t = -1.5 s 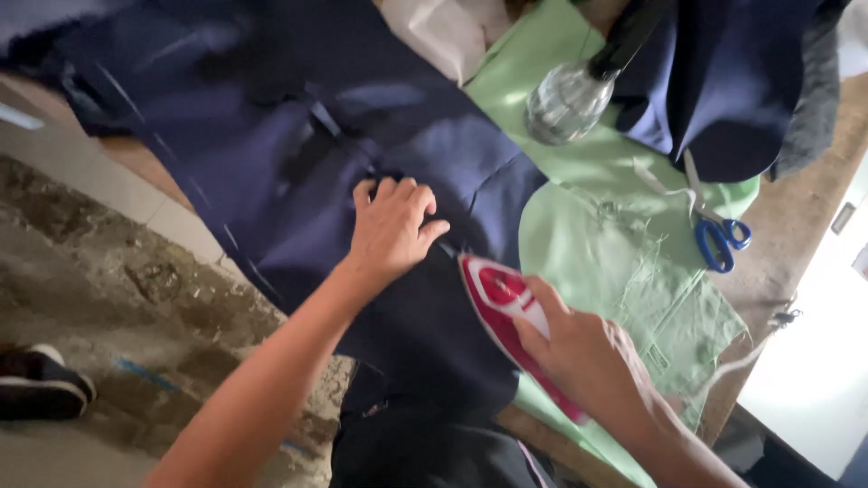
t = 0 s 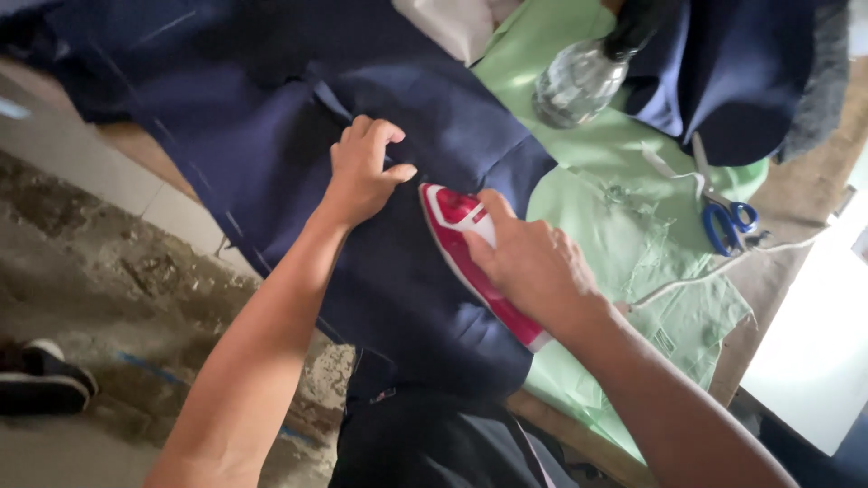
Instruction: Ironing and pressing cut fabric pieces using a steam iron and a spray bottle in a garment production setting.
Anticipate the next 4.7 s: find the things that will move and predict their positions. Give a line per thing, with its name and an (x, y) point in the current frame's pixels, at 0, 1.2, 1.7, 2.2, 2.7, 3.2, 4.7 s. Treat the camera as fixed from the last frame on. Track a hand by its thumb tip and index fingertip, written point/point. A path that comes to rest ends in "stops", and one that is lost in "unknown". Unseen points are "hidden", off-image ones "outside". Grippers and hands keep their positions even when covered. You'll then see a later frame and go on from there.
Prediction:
red and white steam iron: (488, 258) (475, 251) (529, 312) (488, 263) (472, 249) (565, 344) (583, 358)
navy fabric panel with chalk marks: (325, 149) (313, 149) (321, 144) (319, 145) (316, 149) (339, 155) (345, 147)
left hand: (411, 172)/(397, 141) (396, 159)/(392, 139) (395, 157)/(394, 137) (397, 158)/(394, 138) (392, 153)/(393, 149) (486, 241)/(427, 175) (502, 295)/(532, 247)
right hand: (465, 233)/(480, 205) (449, 222)/(467, 198) (519, 293)/(529, 265) (466, 240)/(480, 210) (446, 217)/(464, 193) (553, 325)/(563, 291) (579, 346)/(586, 310)

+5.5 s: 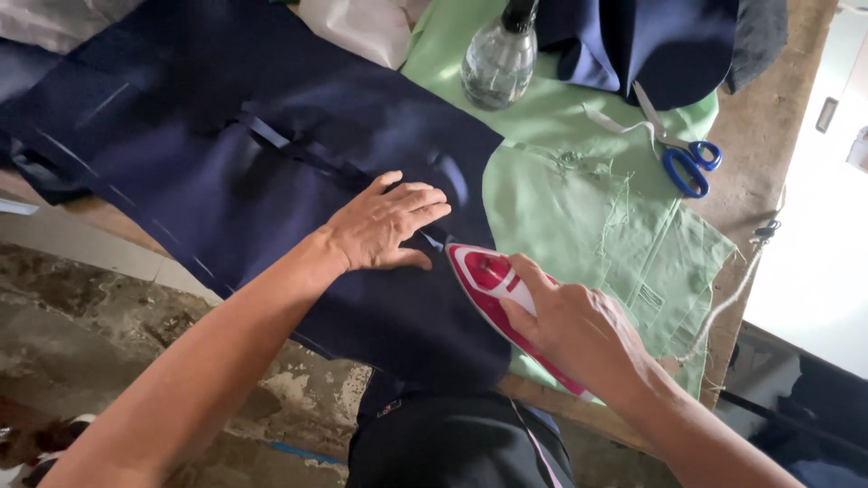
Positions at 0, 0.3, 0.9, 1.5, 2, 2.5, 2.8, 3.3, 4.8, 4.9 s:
red and white steam iron: (521, 313) (510, 305) (482, 288) (470, 287) (423, 269) (393, 247) (397, 247) (404, 254) (442, 292) (419, 273)
left hand: (434, 271)/(448, 207) (413, 248)/(417, 200) (379, 188)/(371, 178) (355, 192)/(338, 180) (353, 186)/(345, 188) (347, 184)/(340, 183) (346, 182)/(341, 179) (325, 157)/(298, 141) (319, 150)/(300, 150) (319, 150)/(298, 147)
right hand: (509, 302)/(512, 263) (502, 298)/(504, 257) (470, 280)/(477, 240) (456, 273)/(468, 237) (407, 249)/(430, 219) (374, 219)/(402, 196) (378, 217)/(406, 196) (386, 226)/(408, 200) (436, 270)/(452, 244) (402, 244)/(422, 223)

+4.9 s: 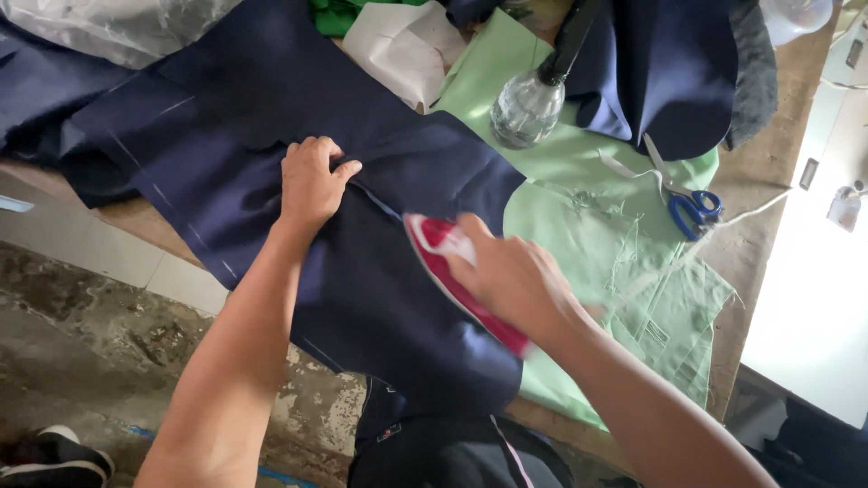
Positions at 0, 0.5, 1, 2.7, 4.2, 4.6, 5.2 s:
red and white steam iron: (472, 281) (526, 316) (539, 355) (551, 341) (551, 341) (551, 341) (483, 353)
left hand: (356, 165)/(337, 160) (454, 238)/(433, 202) (450, 249)/(434, 200) unknown
right hand: (448, 255)/(462, 237) (498, 290)/(509, 264) (507, 360)/(498, 324) outside/(855, 392) outside/(749, 408) (582, 353)/(586, 295) (472, 333)/(476, 296)

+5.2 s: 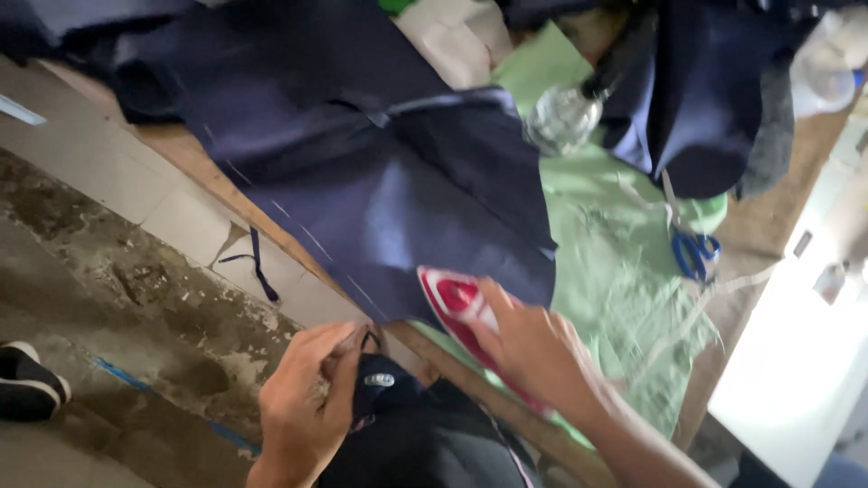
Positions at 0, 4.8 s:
red and white steam iron: (488, 336) (534, 314)
right hand: (474, 322)/(483, 289) (519, 288)/(537, 274)

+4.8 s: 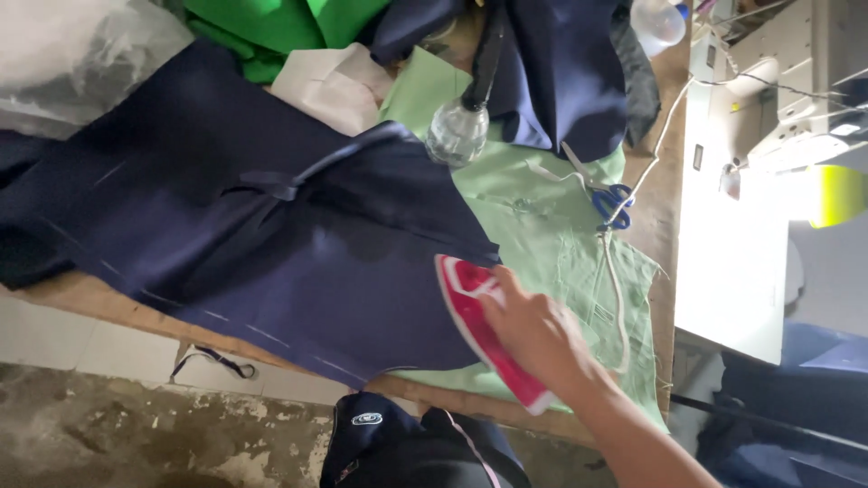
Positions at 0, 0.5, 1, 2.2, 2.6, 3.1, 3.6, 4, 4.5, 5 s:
red and white steam iron: (494, 325) (471, 320) (509, 320) (517, 335) (531, 343) (533, 344) (534, 349) (523, 341) (519, 339) (510, 328)
navy fabric panel with chalk marks: (271, 224) (271, 224) (271, 224) (284, 267) (289, 263) (280, 259) (276, 256) (277, 257) (278, 257) (283, 250)
right hand: (476, 301)/(488, 279) (455, 306)/(455, 277) (486, 289)/(490, 281) (499, 318)/(498, 294) (517, 331)/(517, 304) (520, 335)/(524, 308) (522, 338)/(528, 313) (507, 328)/(515, 304) (505, 327)/(512, 301) (491, 312)/(500, 293)

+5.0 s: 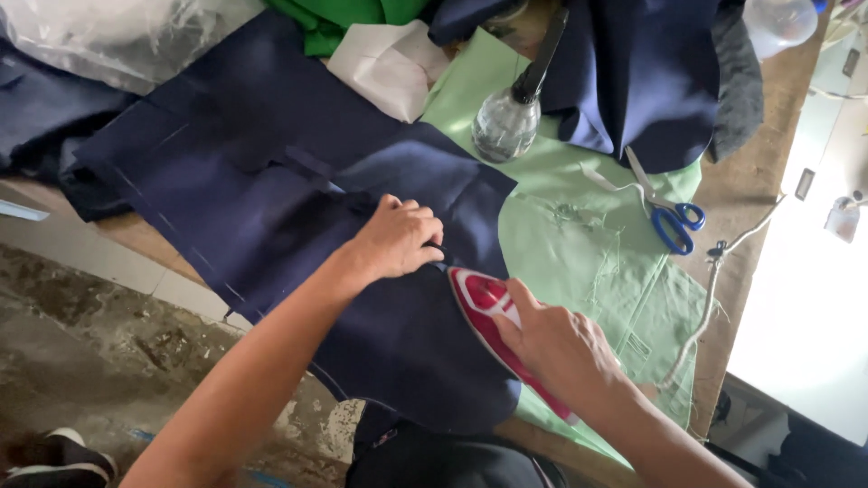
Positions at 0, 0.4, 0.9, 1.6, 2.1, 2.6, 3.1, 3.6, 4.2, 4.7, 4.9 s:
red and white steam iron: (515, 338) (503, 323) (489, 315) (448, 283) (448, 285) (501, 332) (463, 290) (470, 238) (542, 296) (518, 308) (484, 272)
navy fabric panel with chalk marks: (315, 220) (315, 218) (307, 222) (301, 222) (298, 230) (298, 223) (302, 222) (302, 234) (311, 242) (316, 270) (317, 261)
left hand: (440, 256)/(432, 246) (429, 243)/(414, 234) (392, 226)/(381, 219) (374, 199)/(374, 192) (365, 223)/(362, 212) (410, 239)/(366, 214) (394, 218)/(366, 218) (389, 220)/(365, 209) (495, 330)/(474, 268) (487, 394)/(473, 325) (479, 389)/(454, 324)
right hand: (496, 317)/(512, 298) (483, 297)/(498, 276) (471, 290)/(485, 268) (420, 254)/(442, 242) (417, 255)/(442, 244) (478, 305)/(497, 290) (435, 260)/(454, 245) (438, 191)/(462, 186) (520, 256)/(536, 247) (503, 275)/(514, 264) (460, 237)/(472, 225)

